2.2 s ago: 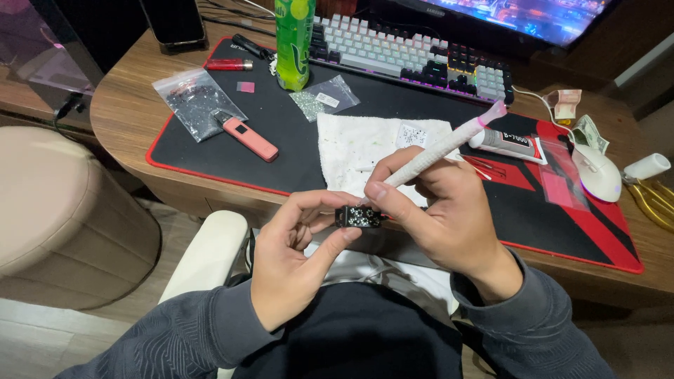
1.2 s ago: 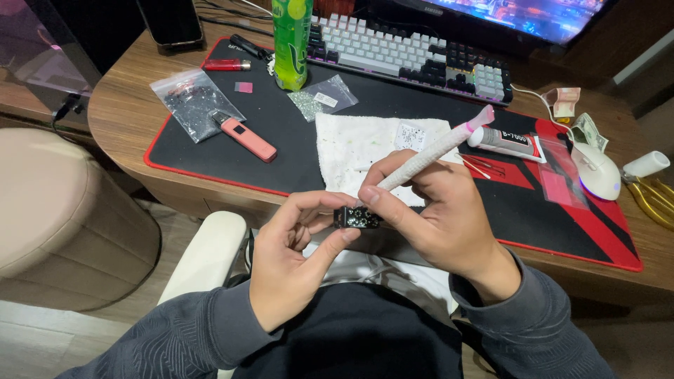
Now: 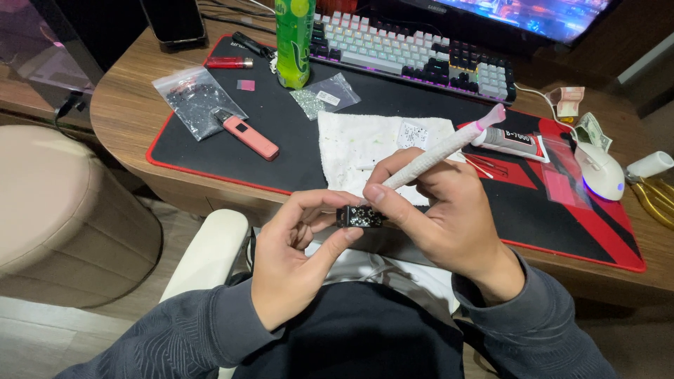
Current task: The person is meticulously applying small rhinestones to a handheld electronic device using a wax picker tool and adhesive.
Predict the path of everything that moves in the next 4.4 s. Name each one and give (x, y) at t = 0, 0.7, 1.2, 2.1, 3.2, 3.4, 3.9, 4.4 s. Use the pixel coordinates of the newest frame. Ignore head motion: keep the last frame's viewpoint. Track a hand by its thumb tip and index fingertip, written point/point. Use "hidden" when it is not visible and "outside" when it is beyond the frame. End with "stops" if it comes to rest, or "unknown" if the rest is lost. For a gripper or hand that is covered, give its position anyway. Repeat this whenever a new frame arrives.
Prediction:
white picker pen with pink end: (434, 155) (446, 176) (446, 176) (439, 173) (451, 159) (467, 147) (475, 107) (462, 102)
left hand: (357, 231)/(348, 203) (351, 235)/(348, 212) (351, 235)/(346, 213) (352, 234)/(348, 212) (355, 235)/(351, 213) (352, 235)/(346, 213) (361, 236)/(352, 213) (363, 239)/(354, 216)
right hand: (372, 188)/(374, 193) (373, 208)/(374, 206) (373, 208)/(374, 202) (372, 206)/(373, 202) (379, 193)/(382, 197) (394, 177)/(394, 183) (445, 117)/(445, 122) (433, 116)/(432, 124)

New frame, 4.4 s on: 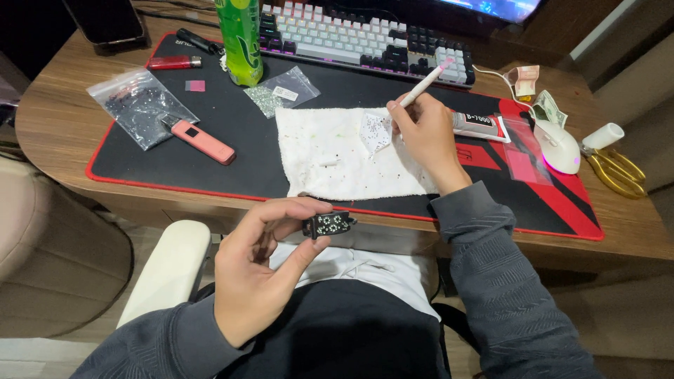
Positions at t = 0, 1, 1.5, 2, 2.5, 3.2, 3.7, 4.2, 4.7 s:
white picker pen with pink end: (420, 87) (412, 92) (413, 96) (416, 99) (418, 89) (407, 89) (406, 89) (404, 92) (408, 97)
right hand: (392, 103)/(392, 112) (383, 110)/(384, 115) (387, 115)/(388, 120) (388, 117)/(388, 124) (392, 100)/(392, 106) (379, 105)/(380, 108) (377, 106)/(377, 109) (378, 107)/(378, 111) (384, 112)/(380, 119)

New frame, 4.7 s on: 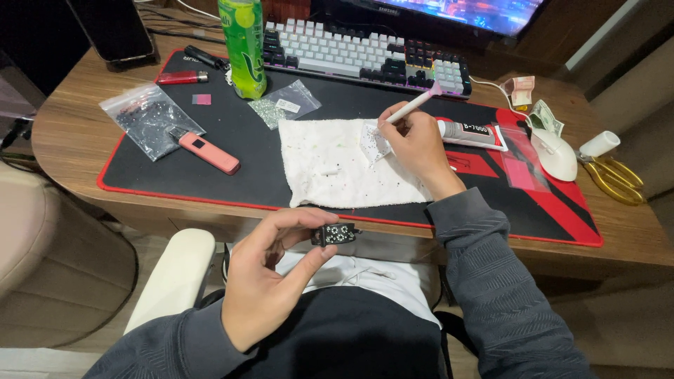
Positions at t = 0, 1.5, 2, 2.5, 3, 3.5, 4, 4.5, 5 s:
white picker pen with pink end: (408, 108) (408, 120) (410, 108) (411, 106) (408, 103) (404, 109) (404, 110) (412, 105) (419, 99)
right hand: (385, 123)/(381, 130) (389, 130)/(378, 131) (385, 123)/(380, 125) (389, 119)/(382, 121) (386, 118)/(383, 118) (380, 128)/(376, 129) (379, 128)/(376, 129) (386, 119)/(380, 121) (392, 111)/(391, 116)

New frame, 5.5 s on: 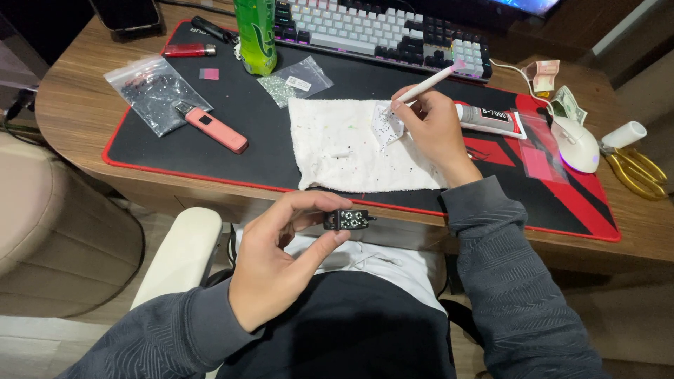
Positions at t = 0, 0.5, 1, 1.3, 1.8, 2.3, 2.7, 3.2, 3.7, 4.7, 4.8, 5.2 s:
small black device with rhinestones: (348, 219) (344, 216) (334, 209) (337, 209) (336, 213) (331, 211) stops
white picker pen with pink end: (424, 86) (434, 80) (449, 74) (453, 74) (441, 136) (431, 157) (427, 160) (421, 161) stops
cotton swab: hidden hidden (401, 211) (371, 252) stops
left hand: (344, 231)/(337, 208) (341, 228)/(334, 203) (333, 223)/(323, 195) (334, 222)/(324, 195) (334, 229)/(322, 196) stops
right hand: (395, 103)/(393, 102) (396, 97)/(394, 95) (410, 88)/(405, 88) (412, 87)/(409, 86) (369, 176)/(367, 164) (354, 193)/(353, 182) (349, 192)/(349, 182) stops

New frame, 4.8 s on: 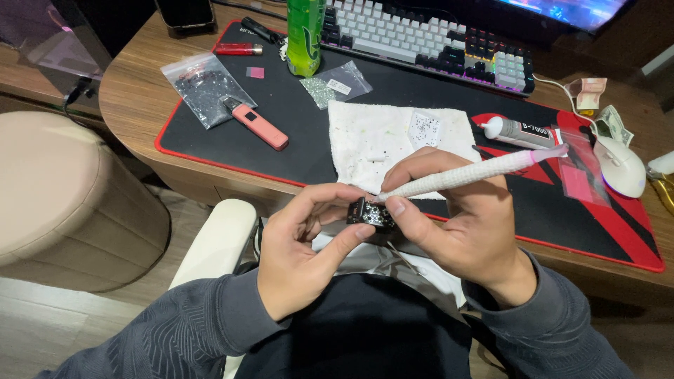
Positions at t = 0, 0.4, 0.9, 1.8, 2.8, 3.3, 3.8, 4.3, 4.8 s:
white picker pen with pink end: (470, 173) (469, 174) (469, 173) (430, 265) (446, 303) (538, 198) (567, 94) (516, 194) (515, 156)
cotton swab: (403, 259) (403, 259) (403, 259) (403, 259) (413, 251) (491, 171) (492, 175) (492, 184) (495, 138)
right hand: (390, 196)/(390, 190) (390, 197)/(390, 191) (389, 196)/(390, 190) (412, 246)/(415, 245) (428, 294)/(421, 280) (506, 185)/(505, 180) (526, 87)/(506, 92) (499, 190)/(501, 185) (513, 153)/(512, 146)

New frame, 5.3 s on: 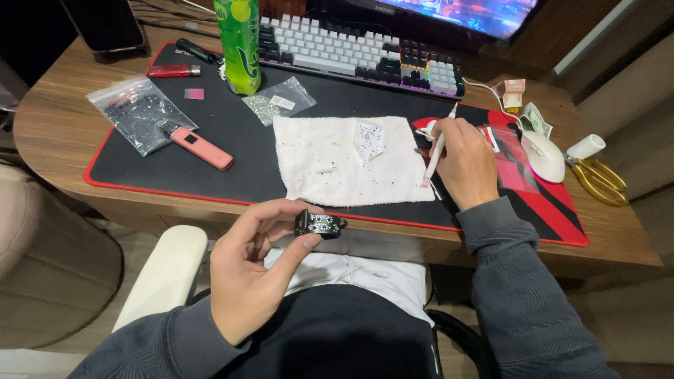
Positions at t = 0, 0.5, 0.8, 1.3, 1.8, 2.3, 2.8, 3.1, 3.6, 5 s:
white picker pen with pink end: (439, 145) (438, 146) (440, 144) (445, 149) (452, 132) (412, 116) (404, 116) (403, 115) (405, 115) (390, 171)
cotton swab: (427, 135) (424, 130) (424, 130) (422, 132) (413, 159) hidden hidden hidden hidden hidden
right hand: (447, 146)/(439, 140) (444, 138)/(436, 137) (444, 135)/(437, 135) (441, 143)/(437, 138) (424, 118)/(410, 109) (384, 124)/(381, 127) (379, 131)/(375, 134) (377, 130)/(374, 134) (380, 130)/(376, 134) (327, 206)/(330, 210)

